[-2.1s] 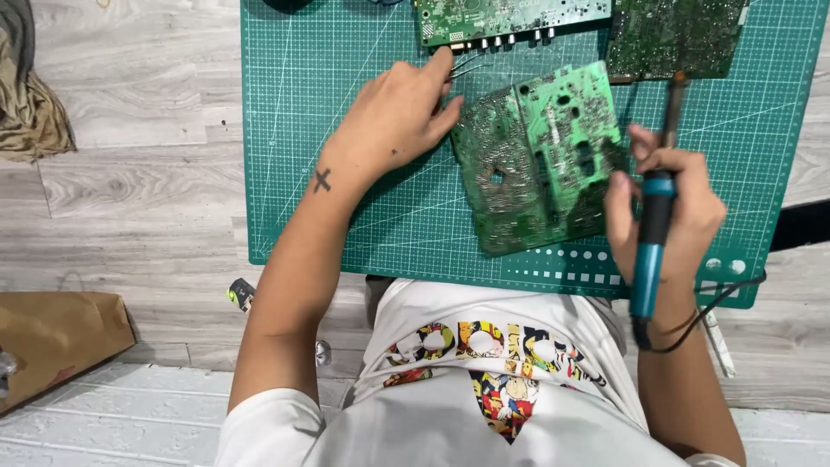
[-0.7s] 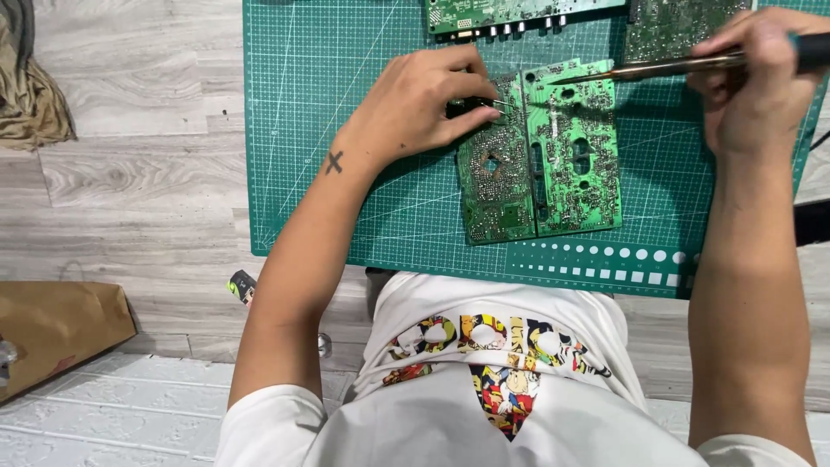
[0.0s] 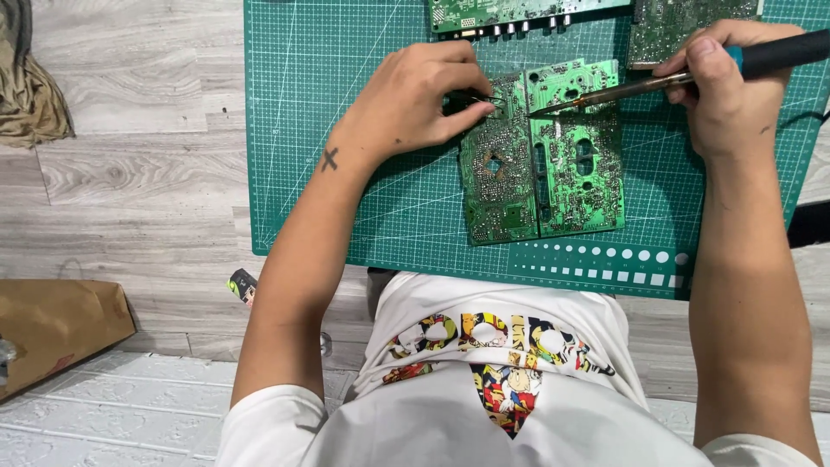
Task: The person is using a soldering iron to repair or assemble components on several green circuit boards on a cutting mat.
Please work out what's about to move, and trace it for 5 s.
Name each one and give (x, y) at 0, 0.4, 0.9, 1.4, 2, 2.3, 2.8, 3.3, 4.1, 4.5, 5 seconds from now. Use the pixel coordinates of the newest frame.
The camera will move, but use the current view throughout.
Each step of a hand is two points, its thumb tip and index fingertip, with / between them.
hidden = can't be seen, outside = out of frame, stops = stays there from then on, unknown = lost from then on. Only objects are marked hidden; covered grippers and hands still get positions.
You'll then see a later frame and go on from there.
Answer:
teal and black soldering iron: (721, 66) (743, 61) (741, 57) (734, 67) (751, 63) (756, 64) (757, 59) (764, 71) (744, 77) (734, 80) (732, 82)
metal tweezers: (477, 100) (474, 105) (476, 108) (477, 105) hidden hidden hidden (476, 111) (489, 112) (484, 110) (470, 103)
left hand: (492, 105)/(482, 98) (490, 108)/(479, 105) (493, 108)/(481, 105) (495, 105)/(478, 104) (504, 109)/(481, 105) (506, 108)/(482, 105) (504, 101)/(494, 95) (502, 107)/(492, 107) (505, 114)/(498, 110) (501, 108)/(494, 102) (512, 109)/(515, 82)
right hand: (692, 37)/(664, 65) (736, 21)/(704, 56) (715, 22)/(693, 51) (693, 35)/(667, 61) (712, 30)/(688, 66) (711, 30)/(691, 68) (710, 26)/(695, 67) (724, 40)/(695, 68) (692, 56)/(660, 83) (679, 61)/(649, 85) (676, 64)/(649, 87)

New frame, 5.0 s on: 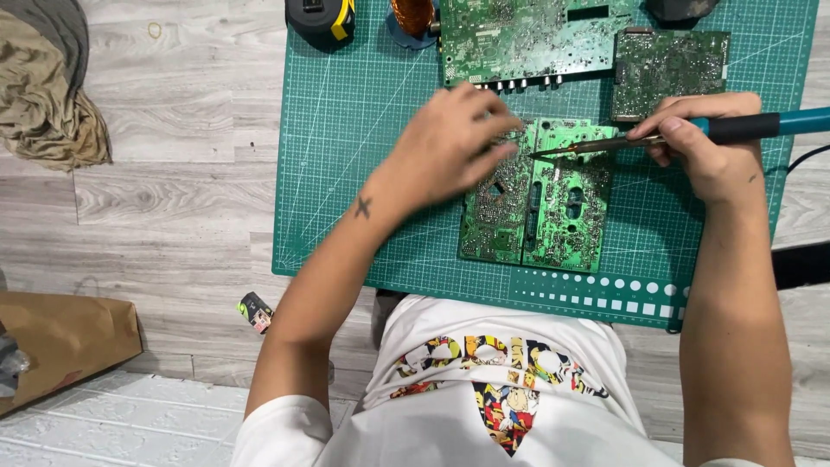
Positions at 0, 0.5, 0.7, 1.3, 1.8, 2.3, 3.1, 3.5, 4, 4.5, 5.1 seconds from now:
green circuit board with slots and cutouts: (536, 193) (536, 193) (536, 193) (536, 193) (536, 193) (536, 193) (536, 193) (536, 193) (536, 193) (534, 196) (520, 203)
teal and black soldering iron: (702, 131) (700, 129) (702, 130) (704, 128) (703, 128) (703, 129) (703, 129) (700, 131) (721, 126) (704, 119) (757, 179)
metal tweezers: (481, 141) (467, 132) (473, 132) (485, 133) (490, 141) (495, 146) (497, 145) (489, 145) (461, 149) hidden hidden
left hand: (516, 148)/(519, 126) (585, 305)/(587, 279) (498, 155)/(533, 150) (500, 139)/(494, 137) (495, 141)/(495, 142) (499, 143)/(499, 146) (501, 145)/(504, 141) (493, 142)/(495, 143) (475, 161)/(455, 152) (477, 280)/(455, 232) (450, 152)/(424, 126)
right hand: (654, 116)/(633, 133) (651, 113)/(632, 130) (655, 115)/(634, 132) (655, 111)/(636, 131) (654, 111)/(635, 131) (656, 115)/(635, 130) (655, 115)/(634, 132) (652, 117)/(631, 133) (673, 104)/(653, 123) (649, 97)/(632, 117) (694, 156)/(682, 189)

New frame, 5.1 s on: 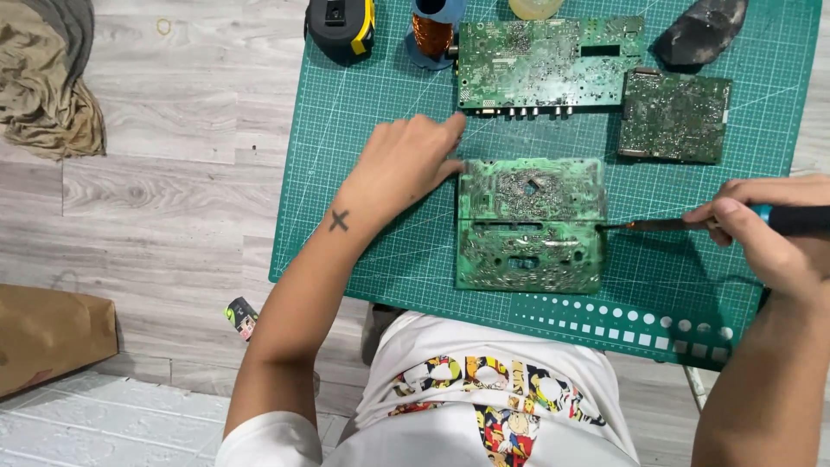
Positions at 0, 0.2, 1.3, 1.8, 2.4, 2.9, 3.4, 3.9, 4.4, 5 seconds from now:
teal and black soldering iron: (763, 221) (763, 227) (694, 179) (689, 179) (681, 185) stops
left hand: (463, 171)/(440, 144) (468, 155)/(450, 131) (504, 178)/(496, 170) (503, 177)/(495, 171) (493, 169)/(483, 168) (493, 180)/(488, 173) (495, 182)/(487, 181) stops
right hand: (703, 194)/(689, 224) (702, 204)/(686, 232) (658, 159)/(638, 170) (654, 159)/(636, 170) (643, 167)/(624, 177) (643, 163)/(622, 172) (641, 166)/(621, 177) (638, 168)/(620, 178) stops

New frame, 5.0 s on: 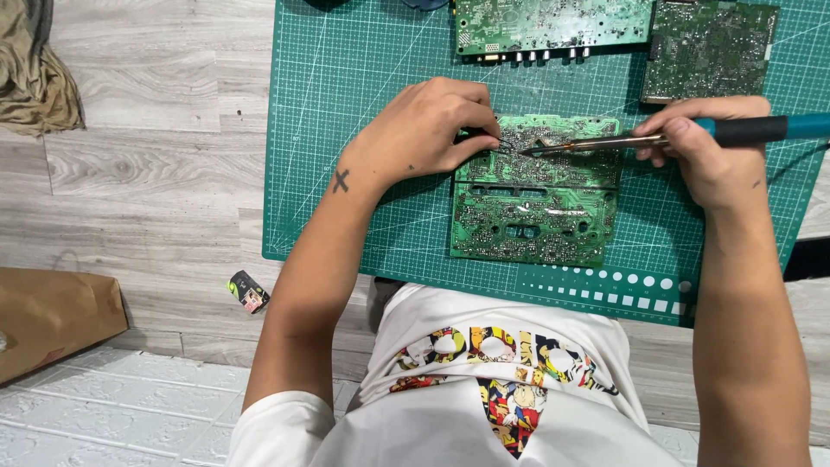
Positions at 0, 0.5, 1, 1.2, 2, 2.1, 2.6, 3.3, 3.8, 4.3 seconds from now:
left hand: (497, 142)/(488, 139) (495, 145)/(489, 139) (495, 145)/(489, 139) (495, 146)/(489, 139) (494, 145)/(489, 140) (495, 144)/(489, 140) (501, 141)/(493, 137) (506, 136)/(498, 137) (520, 128)/(515, 126) (490, 137)/(486, 132)

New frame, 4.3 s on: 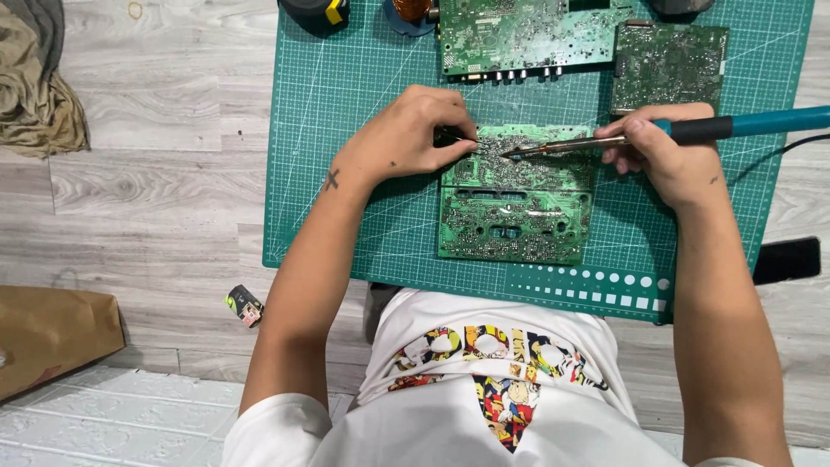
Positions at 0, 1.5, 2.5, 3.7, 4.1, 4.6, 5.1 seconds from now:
metal tweezers: (460, 135) (469, 142) stops

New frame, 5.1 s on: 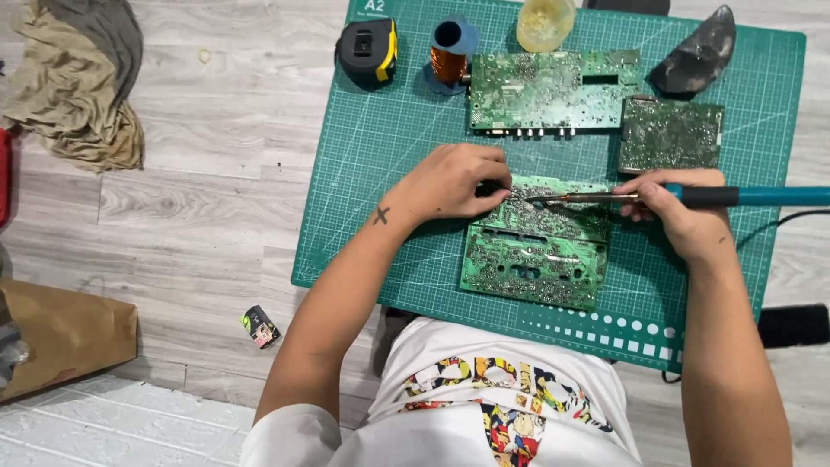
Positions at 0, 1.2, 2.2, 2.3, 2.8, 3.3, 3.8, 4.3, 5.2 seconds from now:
green circuit board with slots and cutouts: (536, 240) (536, 240) (536, 240) (536, 240) (536, 240) (536, 240) (534, 226) (511, 220) (503, 221)
teal and black soldering iron: (678, 196) (681, 196) (681, 198) (679, 199) (681, 198) (711, 195) (729, 192) (729, 212) (704, 204)
metal tweezers: (497, 187) (498, 188) (495, 185) (495, 187) (472, 190) (474, 191) (477, 179) (491, 178) (516, 174)
left hand: (507, 189)/(504, 188) (508, 191)/(503, 190) (503, 188)/(498, 187) (503, 190)/(498, 189) (485, 198)/(481, 201) (484, 197)/(476, 201) (483, 183)/(477, 191) (521, 170)/(501, 171) (524, 177)/(512, 174)
right hand: (635, 182)/(619, 188) (640, 181)/(622, 188) (640, 182)/(620, 191) (637, 188)/(621, 192) (640, 184)/(622, 195) (670, 176)/(650, 183) (688, 166)/(666, 177) (680, 196)/(664, 210) (665, 184)/(642, 198)

